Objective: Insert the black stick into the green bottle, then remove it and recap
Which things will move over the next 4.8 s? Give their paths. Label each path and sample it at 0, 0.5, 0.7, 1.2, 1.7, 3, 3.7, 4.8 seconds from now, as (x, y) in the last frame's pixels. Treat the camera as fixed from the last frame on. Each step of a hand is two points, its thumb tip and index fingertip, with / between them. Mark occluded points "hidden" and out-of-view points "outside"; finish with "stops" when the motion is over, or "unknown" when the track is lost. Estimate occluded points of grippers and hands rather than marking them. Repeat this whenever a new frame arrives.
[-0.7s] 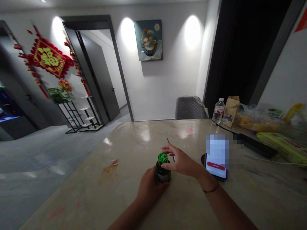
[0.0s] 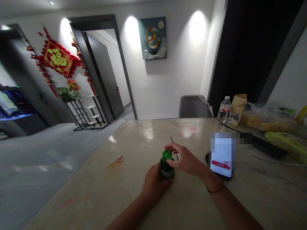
shiny green bottle cap: (167, 155) (166, 156) (166, 156) (166, 156) (165, 154) (186, 149) stops
short white stick: hidden hidden hidden hidden hidden (178, 155) (178, 154) (166, 155)
right hand: (168, 161)/(164, 149) (163, 163)/(164, 146) (166, 163)/(162, 147) (166, 163)/(162, 143) (167, 161)/(161, 143) (185, 153)/(186, 147) (179, 158)/(181, 158) (168, 150)/(165, 149)

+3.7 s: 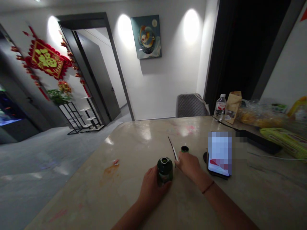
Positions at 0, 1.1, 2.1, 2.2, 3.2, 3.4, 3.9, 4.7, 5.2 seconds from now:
thin black stick: (173, 150) (173, 150) (155, 160) (155, 161) (174, 129) (170, 133) (172, 139) (168, 146) (176, 149)
short white stick: (176, 155) (164, 157) hidden hidden hidden hidden hidden hidden hidden
right hand: (177, 159)/(179, 159) (165, 152)/(162, 152) (174, 163)/(174, 164) (176, 163)/(175, 165) (167, 149)/(167, 148) (166, 153)/(165, 154) (165, 159)/(167, 160) (167, 153)/(167, 151) (163, 175)/(161, 158)

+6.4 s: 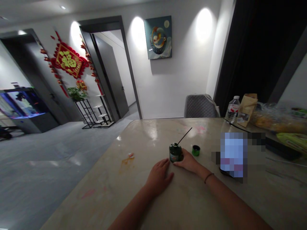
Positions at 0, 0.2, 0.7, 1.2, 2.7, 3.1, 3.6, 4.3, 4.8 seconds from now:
dark green glass bottle: (176, 153) (176, 151) (176, 148) (177, 147) (173, 139) (171, 137) stops
thin black stick: (185, 135) (185, 133) (185, 131) (185, 130) (179, 123) (177, 121) stops
right hand: (175, 163)/(175, 152) (174, 160)/(176, 149) (175, 157)/(177, 148) (176, 156)/(177, 146) (172, 147)/(174, 138) (171, 145)/(171, 136) (174, 150)/(177, 139) (186, 160)/(181, 151) (188, 159)/(174, 146)

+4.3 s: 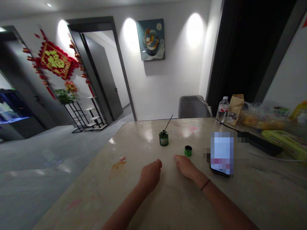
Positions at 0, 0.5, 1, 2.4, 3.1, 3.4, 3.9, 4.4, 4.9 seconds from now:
dark green glass bottle: (164, 139) (164, 139) (164, 139) (164, 139) (164, 139) (163, 141) (162, 149) (165, 161) (165, 161)
shiny green bottle cap: (188, 151) (188, 151) (188, 151) (188, 151) (163, 129) (163, 131) (163, 139) (165, 149) (165, 149)
thin black stick: (169, 122) (169, 122) (168, 123) (176, 153) stops
left hand: (157, 168)/(160, 168) (149, 164)/(151, 149) (146, 158)/(145, 169) (146, 158)/(145, 170) (146, 158)/(145, 170) (147, 159)/(146, 171) (148, 160)/(149, 164) (166, 169)/(163, 158) (167, 170)/(164, 158)
right hand: (178, 162)/(173, 153) (180, 161)/(166, 148) (164, 137)/(168, 134) (179, 149)/(179, 142) (162, 130)/(163, 125) (160, 140)/(164, 127) (160, 151)/(162, 141) (165, 167)/(162, 151) (183, 137)/(173, 138)

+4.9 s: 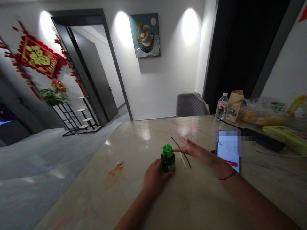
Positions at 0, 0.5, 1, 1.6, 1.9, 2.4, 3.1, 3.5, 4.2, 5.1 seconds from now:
dark green glass bottle: (168, 164) (168, 163) (168, 163) (170, 157) (167, 152) (167, 150) (166, 151) (165, 144) stops
shiny green bottle cap: (167, 151) (167, 151) (168, 151) (170, 145) (166, 141) (166, 139) (166, 139) (165, 134) stops
thin black stick: (183, 151) (183, 151) (183, 151) (183, 151) (183, 151) (182, 152) (171, 145) stops
short white stick: (183, 160) (183, 160) hidden hidden hidden (182, 158) hidden hidden (177, 155) (177, 155)
left hand: (171, 173)/(166, 161) (171, 173)/(165, 161) (171, 173)/(167, 161) (162, 168)/(163, 164) (165, 170)/(167, 161) (166, 171)/(165, 156) (162, 169)/(163, 159) (162, 170)/(164, 164) (145, 155)/(147, 169) (153, 159)/(158, 172)
right hand: (188, 138)/(176, 138) (187, 137)/(176, 141) (169, 160)/(169, 151) (171, 158)/(175, 149) (173, 154)/(177, 161) (186, 158)/(184, 158) (171, 155)/(169, 141) (168, 148)/(171, 136) (193, 141)/(196, 161) (170, 131)/(173, 130)

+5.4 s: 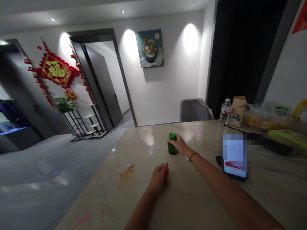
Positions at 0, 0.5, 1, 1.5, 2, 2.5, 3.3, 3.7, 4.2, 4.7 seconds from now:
dark green glass bottle: (173, 148) (174, 149) (174, 162) (172, 165) (174, 166) stops
shiny green bottle cap: (172, 137) (176, 137) (177, 145) (177, 150) (183, 151) (184, 152) (187, 155) stops
left hand: (168, 162)/(168, 173) (160, 161)/(162, 160) (166, 159)/(173, 159) (166, 159)/(176, 162) stops
right hand: (168, 139)/(170, 137) (170, 140)/(172, 139) (172, 151)/(171, 147) (173, 148)/(174, 148) (178, 152)/(180, 151) (182, 157)/(180, 153) (184, 157)/(178, 145) (180, 157)/(179, 148) stops

